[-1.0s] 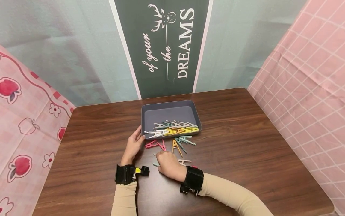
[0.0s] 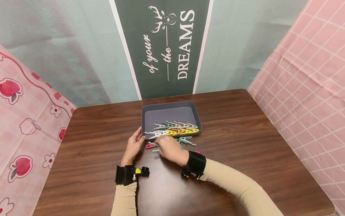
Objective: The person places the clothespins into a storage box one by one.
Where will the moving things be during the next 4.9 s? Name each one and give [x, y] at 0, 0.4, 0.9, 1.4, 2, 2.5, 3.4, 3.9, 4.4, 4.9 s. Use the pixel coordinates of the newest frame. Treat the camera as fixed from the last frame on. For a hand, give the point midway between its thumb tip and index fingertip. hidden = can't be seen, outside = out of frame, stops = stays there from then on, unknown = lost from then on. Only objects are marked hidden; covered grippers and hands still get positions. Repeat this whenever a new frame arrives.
light teal clothespin: [155, 148] [155, 135] [152, 130] [151, 126] [150, 122] [147, 123] [149, 124] [149, 123] [150, 126] [151, 127]
right hand: [160, 149] [159, 137] [156, 130] [155, 126] [154, 124] [151, 124] [154, 125] [153, 124] [156, 126] [157, 127]

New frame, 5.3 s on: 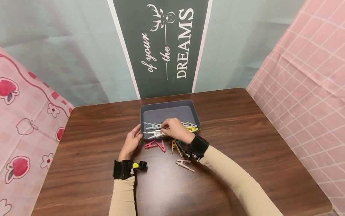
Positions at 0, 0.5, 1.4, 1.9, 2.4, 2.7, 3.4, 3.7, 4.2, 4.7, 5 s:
red clothespin: [151, 145] [151, 145] [151, 145] [153, 146] [155, 147] [155, 147] [154, 146] [154, 145] [151, 130] [154, 121] [156, 116]
left hand: [144, 130] [143, 130] [145, 135] [157, 146] [158, 147] [157, 152] [158, 149] [158, 144] [157, 130] [159, 119] [161, 116]
right hand: [164, 130] [184, 119] [203, 120] stops

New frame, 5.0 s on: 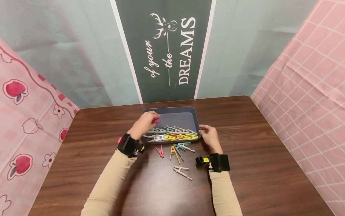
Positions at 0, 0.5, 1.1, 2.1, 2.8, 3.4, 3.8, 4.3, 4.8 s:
red clothespin: [156, 121] [156, 121] [157, 125] hidden hidden [151, 134] stops
gray plastic storage tray: [170, 125] [170, 127] [170, 129] [171, 132] stops
left hand: [161, 121] [159, 121] [160, 125] [157, 132] [163, 128] [172, 151] [181, 163] [171, 165] [166, 167]
right hand: [204, 129] [204, 132] [205, 136] [205, 138] [204, 135] [203, 132] [205, 135] stops

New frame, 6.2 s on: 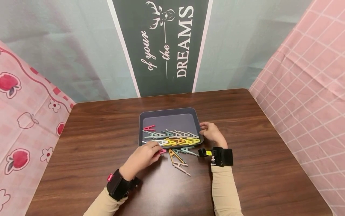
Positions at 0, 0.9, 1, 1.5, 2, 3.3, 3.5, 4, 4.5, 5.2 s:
pinkish-red clothespin: [162, 152] [155, 133] [154, 131] [151, 122] stops
left hand: [164, 154] [157, 135] [157, 133] [153, 125] [153, 124] [153, 123] [152, 122] [157, 124] [172, 144] [180, 166]

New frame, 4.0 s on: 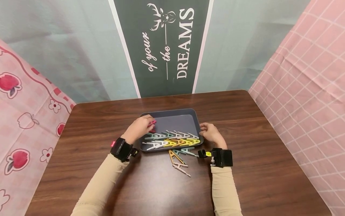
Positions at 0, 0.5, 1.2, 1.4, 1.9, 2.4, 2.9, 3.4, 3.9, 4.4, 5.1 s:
orange clothespin: [174, 156] [174, 156] [174, 156] [180, 161] [179, 160] [178, 160] [174, 162] [173, 161] [170, 153] [167, 137] [163, 125]
left hand: [158, 124] [172, 144] [181, 165] [180, 165] [177, 163] [177, 163] [176, 165] [175, 162] [174, 155] [170, 139] [165, 127]

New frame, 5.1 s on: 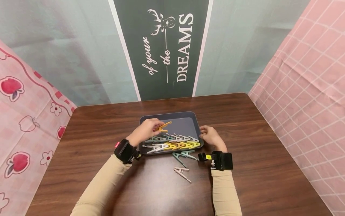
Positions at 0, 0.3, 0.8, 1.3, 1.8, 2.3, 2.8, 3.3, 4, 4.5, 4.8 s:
left hand: [165, 130] [165, 130] [163, 130] [164, 131] [162, 133] [162, 133] [163, 134] [174, 144] [185, 169] [188, 176] [188, 177]

